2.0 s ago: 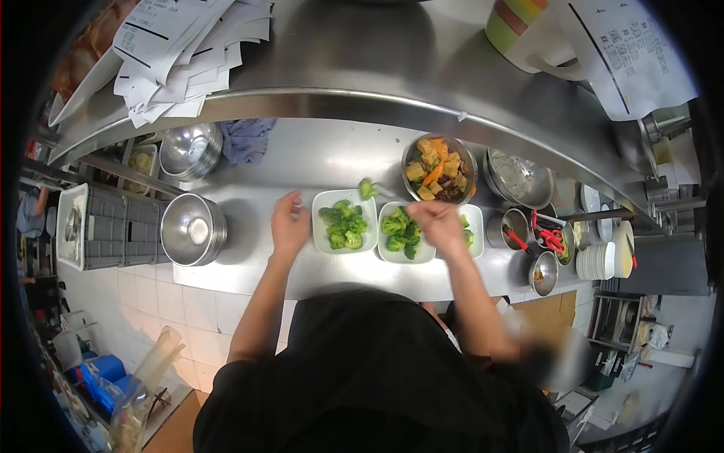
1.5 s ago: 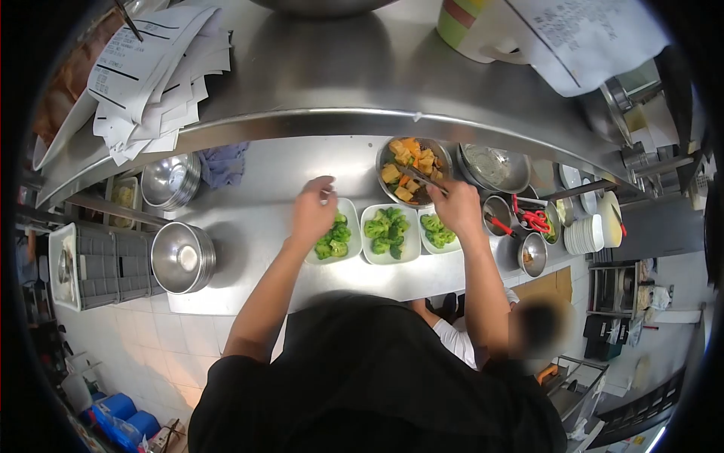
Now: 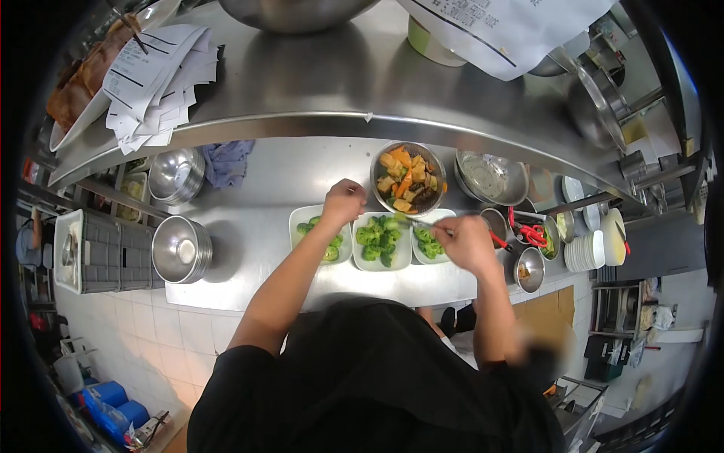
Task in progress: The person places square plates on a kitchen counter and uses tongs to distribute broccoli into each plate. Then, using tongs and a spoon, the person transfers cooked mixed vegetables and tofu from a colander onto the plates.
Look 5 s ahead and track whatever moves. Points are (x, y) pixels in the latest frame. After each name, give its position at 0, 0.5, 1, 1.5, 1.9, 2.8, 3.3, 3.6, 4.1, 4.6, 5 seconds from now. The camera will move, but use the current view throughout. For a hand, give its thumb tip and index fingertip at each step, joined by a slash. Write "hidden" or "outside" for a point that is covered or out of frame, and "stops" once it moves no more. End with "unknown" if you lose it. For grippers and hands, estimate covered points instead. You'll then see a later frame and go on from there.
metal tongs: (421, 224) (431, 188) (416, 175) (456, 194) (437, 210) (444, 197) (435, 195) (466, 209) (434, 212) (433, 201) (426, 194)
broccoli floret: hidden hidden hidden hidden hidden (423, 188) (428, 200) (450, 204) hidden hidden hidden
left hand: (363, 188)/(362, 190) (380, 191)/(376, 193) (382, 196)/(377, 198) (384, 196)/(378, 198) (384, 197)/(380, 199) (388, 200)/(382, 205) (389, 201)/(383, 205) (385, 195)/(380, 199) (393, 206)/(390, 211) (390, 205)/(387, 211) (382, 196)/(381, 199)
right hand: (434, 230)/(436, 227) (437, 195)/(443, 196) (423, 173)/(428, 169) (469, 205)/(469, 205) (449, 218)/(453, 221) (457, 206)/(456, 207) (443, 197)/(448, 196) (475, 220)/(474, 222) (449, 217)/(454, 216) (442, 204)/(449, 199) (439, 200)/(445, 199)

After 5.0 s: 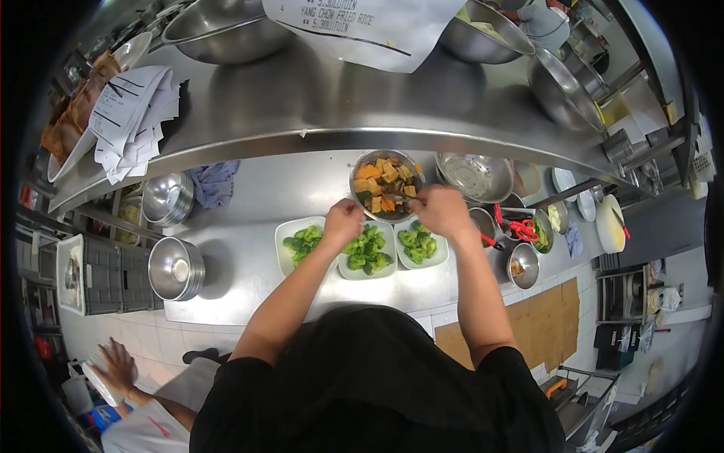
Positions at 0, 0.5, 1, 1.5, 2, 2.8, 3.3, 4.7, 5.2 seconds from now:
metal tongs: (402, 199) (389, 210) (397, 246) (438, 235) (434, 189) (407, 176) (445, 213) (409, 177) (430, 205)
fried tofu piece: hidden hidden hidden hidden hidden hidden (427, 204) (432, 231) (432, 231)
broccoli floret: hidden (371, 200) (380, 239) hidden hidden hidden hidden hidden hidden
left hand: (361, 204)/(361, 208) (349, 200)/(349, 201) (340, 194)/(340, 194) (337, 194)/(337, 194) (361, 195)/(358, 200) (361, 193)/(360, 197) (364, 195)/(363, 199) (365, 197)/(362, 202) (369, 200)/(365, 204)
right hand: (414, 203)/(422, 202) (403, 212)/(405, 211) (418, 254)/(419, 254) (444, 241)/(451, 244) (440, 198)/(446, 201) (415, 179)/(423, 184) (456, 221)/(456, 222) (423, 184)/(430, 184) (441, 215)/(446, 217)

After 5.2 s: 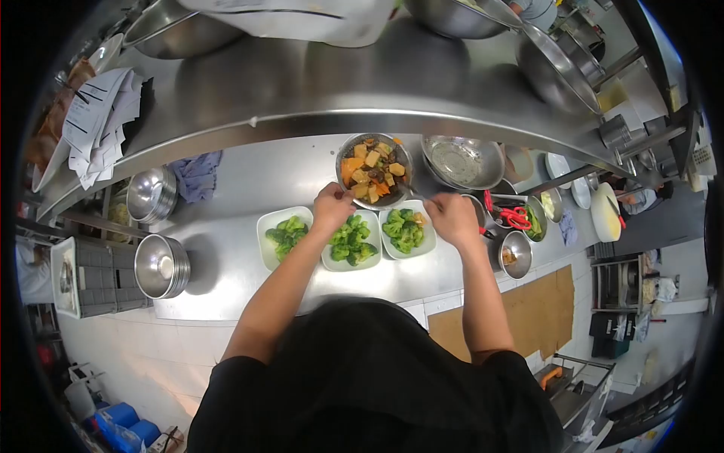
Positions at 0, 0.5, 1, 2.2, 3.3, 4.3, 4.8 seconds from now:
metal tongs: (414, 193) (395, 167) (422, 228) (390, 190) (395, 193) (390, 170) (395, 165)
left hand: (351, 188)/(348, 193) (355, 192)/(351, 199) (351, 191)/(348, 195) (346, 193)/(343, 199) (248, 270)/(244, 267) (275, 240)/(267, 234) (344, 190)/(336, 188)
right hand: (426, 202)/(432, 204) (406, 168)/(410, 171) (436, 238)/(435, 239) (402, 190)/(410, 186) (405, 200)/(410, 196) (396, 175)/(405, 172) (403, 169)/(410, 168)

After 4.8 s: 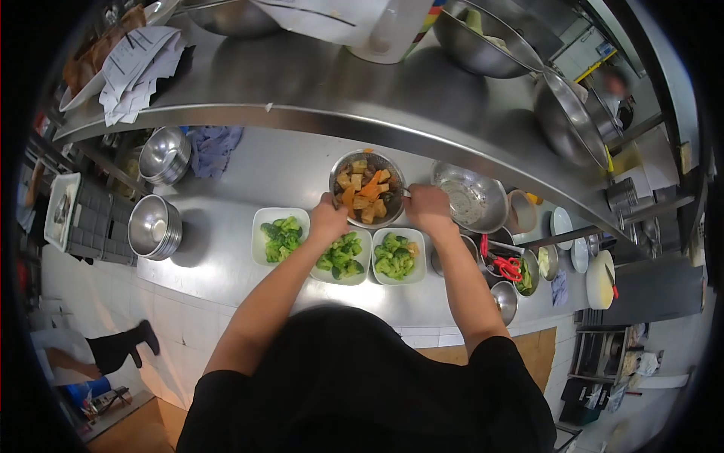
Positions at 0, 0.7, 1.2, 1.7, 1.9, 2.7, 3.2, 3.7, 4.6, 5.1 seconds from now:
metal tongs: (399, 190) (401, 196) (401, 203) (305, 235) (278, 247) (397, 212) (392, 199) (390, 194) (350, 220) (358, 222)
broccoli floret: hidden (388, 201) (389, 205) (282, 227) hidden hidden hidden hidden hidden hidden
left hand: (345, 203)/(338, 200) (337, 196)/(335, 197) (341, 193)/(337, 196) (219, 232)/(218, 231) (228, 262)/(223, 260) (231, 262)/(226, 259) (231, 263)/(224, 259) (231, 263)/(225, 259) (226, 258)/(218, 255) (343, 200)/(342, 213)
right hand: (405, 195)/(413, 197) (405, 198)/(412, 197) (409, 205)/(414, 207) (325, 238)/(328, 242) (291, 245)/(299, 247) (407, 215)/(416, 217) (398, 206)/(405, 209) (397, 198)/(401, 200) (350, 222)/(356, 219) (370, 219)/(381, 218)

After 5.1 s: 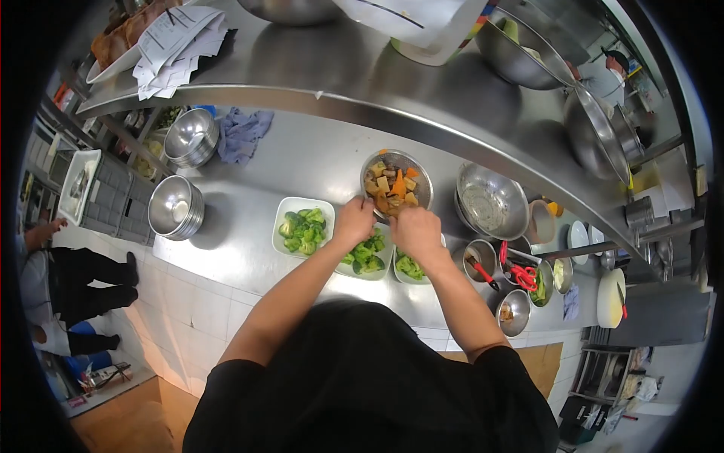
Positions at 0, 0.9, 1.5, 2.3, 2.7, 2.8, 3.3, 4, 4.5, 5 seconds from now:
metal tongs: (385, 219) (398, 198) (415, 215) (393, 197) (355, 196) (319, 215) (406, 198) (406, 197) (413, 190) (440, 243)
broccoli floret: hidden hidden hidden hidden (334, 200) (302, 218) hidden hidden hidden hidden
broccoli floret: hidden hidden hidden hidden hidden hidden hidden hidden (395, 190) (419, 237)
left hand: (371, 195)/(369, 208) (374, 201)/(374, 209) (313, 190)/(314, 190) (262, 245)/(256, 239) (262, 245)/(255, 238) (262, 245)/(255, 238) (302, 217)/(295, 213) (377, 198)/(374, 204) (373, 198)/(370, 204) (376, 192)/(374, 197)
right hand: (397, 216)/(407, 217) (408, 199)/(414, 201) (433, 220)/(433, 218) (410, 196)/(410, 196) (366, 199)/(368, 196) (331, 219)/(333, 216) (414, 199)/(419, 200) (417, 198)/(421, 195) (426, 191)/(430, 190) (456, 248)/(457, 249)

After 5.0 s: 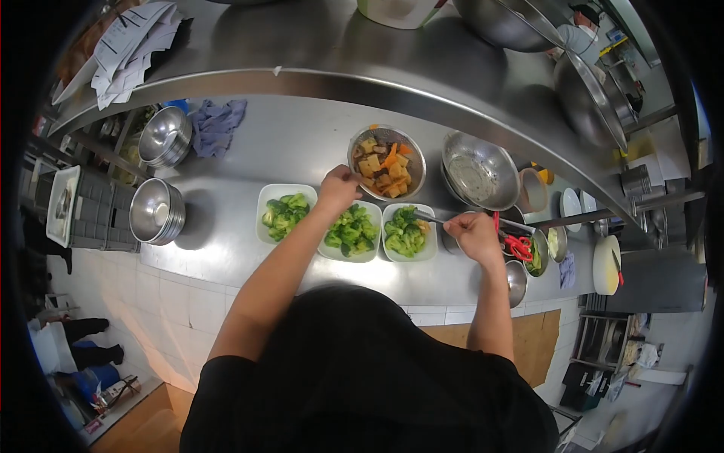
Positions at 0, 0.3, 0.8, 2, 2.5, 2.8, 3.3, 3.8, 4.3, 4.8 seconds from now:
metal tongs: (430, 219) (422, 234) (390, 167) (381, 167) (388, 171) (367, 221) (405, 171) (371, 198) (308, 192) (368, 152)
fried tofu piece: hidden hidden hidden hidden hidden hidden hidden (343, 191) (274, 197) (274, 197)
left hand: (358, 170)/(357, 176) (355, 171)/(355, 177) (355, 181)/(355, 186) (342, 177)/(338, 178) (307, 174)/(305, 172) (294, 172)/(292, 170) (321, 184)/(317, 176) (226, 248)/(217, 240) stops
right hand: (447, 222)/(448, 224) (437, 233)/(437, 234) (394, 166)/(400, 165) (390, 171)/(397, 171) (404, 173)/(406, 169) (380, 223)/(386, 220) (410, 168)/(416, 166) (384, 199)/(387, 193) (319, 198)/(327, 195) (379, 155)/(386, 166)

